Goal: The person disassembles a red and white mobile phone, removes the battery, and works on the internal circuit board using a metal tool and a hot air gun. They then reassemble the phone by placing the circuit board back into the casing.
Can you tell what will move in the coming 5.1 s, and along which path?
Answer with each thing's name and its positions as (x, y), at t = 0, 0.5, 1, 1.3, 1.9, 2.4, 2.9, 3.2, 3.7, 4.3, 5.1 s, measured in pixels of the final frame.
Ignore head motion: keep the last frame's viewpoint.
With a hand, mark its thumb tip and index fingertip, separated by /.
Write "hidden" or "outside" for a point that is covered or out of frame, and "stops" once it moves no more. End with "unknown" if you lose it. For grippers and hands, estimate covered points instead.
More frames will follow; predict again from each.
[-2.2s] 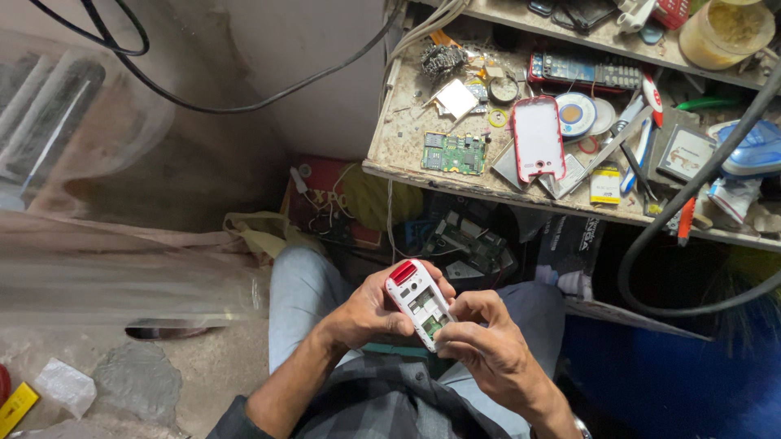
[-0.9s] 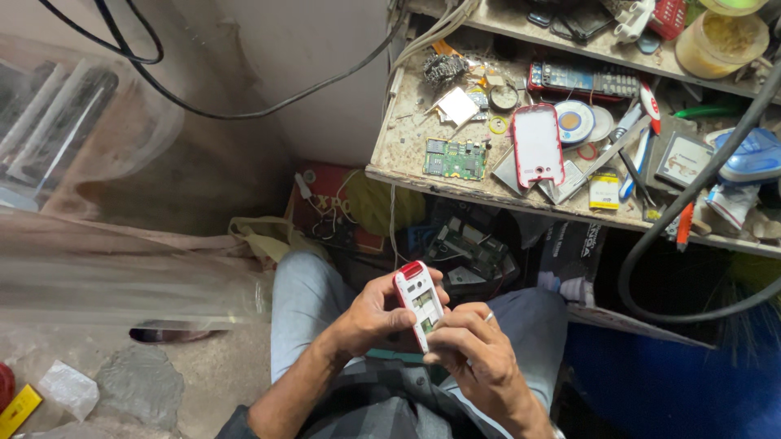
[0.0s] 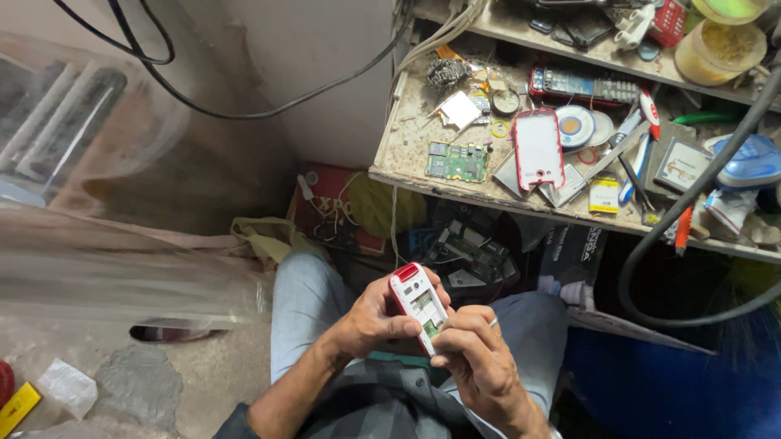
red and white mobile phone: (420, 307) (430, 297) (420, 288) (427, 283) (422, 274) (416, 273) (415, 273) (414, 277) (412, 277) (409, 279) (399, 283)
metal tweezers: (611, 155) (611, 155) (611, 155) (613, 145) (632, 199) (518, 324) (514, 331) (512, 337) (507, 340) (484, 358) (506, 324)
left hand: (415, 328)/(436, 282) (424, 305)/(431, 256) (445, 313)/(408, 240) (442, 309)/(415, 231) (440, 292)/(411, 226) (437, 278)/(406, 228) (419, 265)/(404, 224) (418, 264)/(405, 231) (410, 268)/(401, 228) (408, 268)/(399, 232) (394, 267)/(389, 234)
right hand: (427, 356)/(435, 339) (447, 331)/(447, 306) (590, 197)/(599, 192) (590, 155)/(632, 137) (625, 213)/(616, 191) (495, 318)/(495, 307) (484, 325)/(489, 315) (478, 326)/(488, 318) (471, 330)/(484, 320) (451, 332)/(470, 330) (468, 315)/(481, 301)

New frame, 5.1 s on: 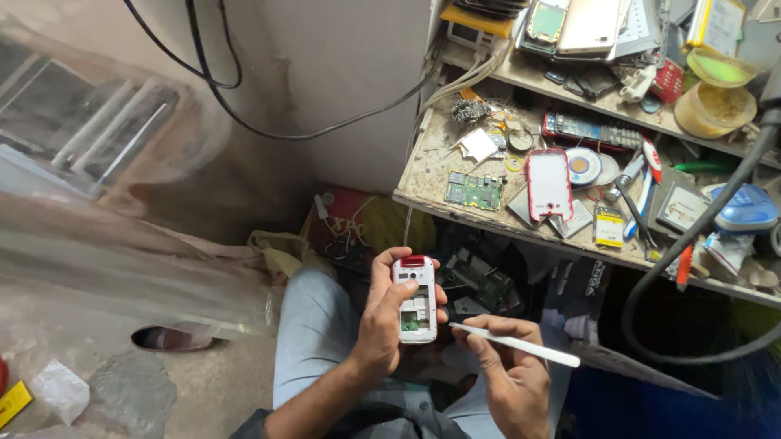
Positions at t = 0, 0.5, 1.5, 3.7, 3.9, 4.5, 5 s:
red and white mobile phone: (415, 299) (401, 310) (402, 308) hidden (391, 295) stops
metal tweezers: (515, 344) (624, 198) (617, 192) stops
thin metal pry tool: hidden hidden (589, 204) hidden hidden (520, 349) (476, 370)
right hand: (479, 334)/(491, 321) (601, 230)/(624, 212) (625, 233)/(622, 223) unknown

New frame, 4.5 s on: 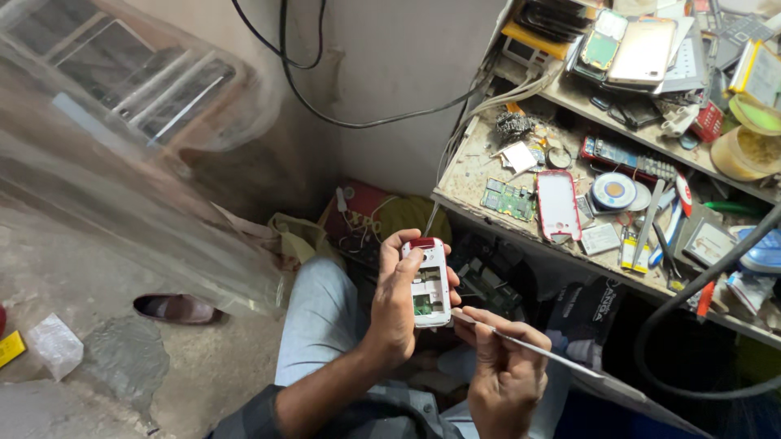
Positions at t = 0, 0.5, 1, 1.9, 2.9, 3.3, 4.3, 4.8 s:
red and white mobile phone: (427, 283) (428, 288) (420, 291) (431, 295) (436, 311) (441, 304) (433, 304) (433, 302)
thin metal pry tool: (547, 354) (499, 369) (532, 341) (517, 327) (538, 326) (539, 345) (477, 366) (509, 349)
left hand: (415, 251)/(419, 236) (418, 261)/(426, 248) (396, 251)/(414, 246) (410, 255)/(430, 251) (421, 272)/(447, 265) (418, 268)/(439, 247) (424, 279)/(436, 254) (420, 269)/(439, 251)
right hand: (481, 328)/(501, 322) (460, 326)/(475, 325) (478, 330)/(490, 322) (489, 325)/(489, 317) (495, 317)/(501, 311) (491, 326)/(499, 320) (443, 330)/(454, 324) (455, 332)/(463, 324)

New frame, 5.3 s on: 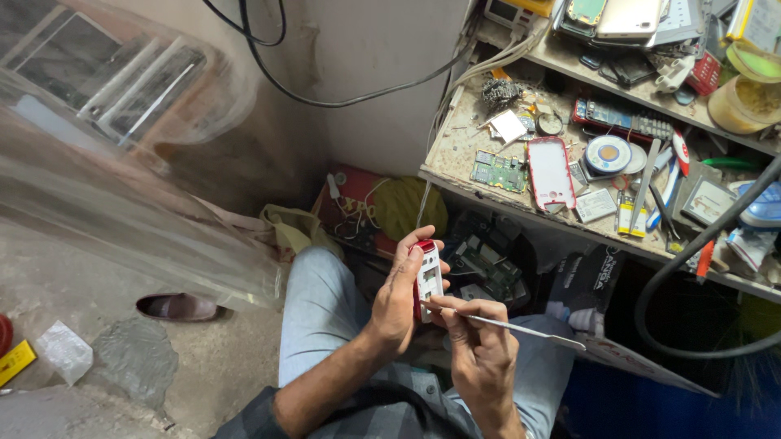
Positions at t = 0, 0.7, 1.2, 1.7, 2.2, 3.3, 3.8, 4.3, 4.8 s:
red and white mobile phone: (427, 282) (430, 275) (440, 271) (498, 269) (489, 266) (477, 262) (478, 261) (485, 197) (483, 161)
thin metal pry tool: (504, 324) (469, 389) (503, 280) (556, 274) (542, 259) (530, 252) (537, 253) (539, 207) (530, 177)
left hand: (413, 251)/(431, 232) (412, 254)/(417, 233) (415, 258)/(426, 228) (483, 287)/(489, 213) (466, 290)/(484, 231) (458, 293)/(465, 231) (460, 290)/(465, 226) (470, 229)/(465, 166) (466, 186)/(457, 130)
right hand: (447, 313)/(456, 303) (447, 324)/(450, 326) (471, 314)/(477, 285) (501, 307)/(525, 266) (498, 303)/(521, 253) (493, 303)/(514, 247) (520, 294)/(514, 246) (496, 232)/(523, 190) (488, 195)/(523, 149)

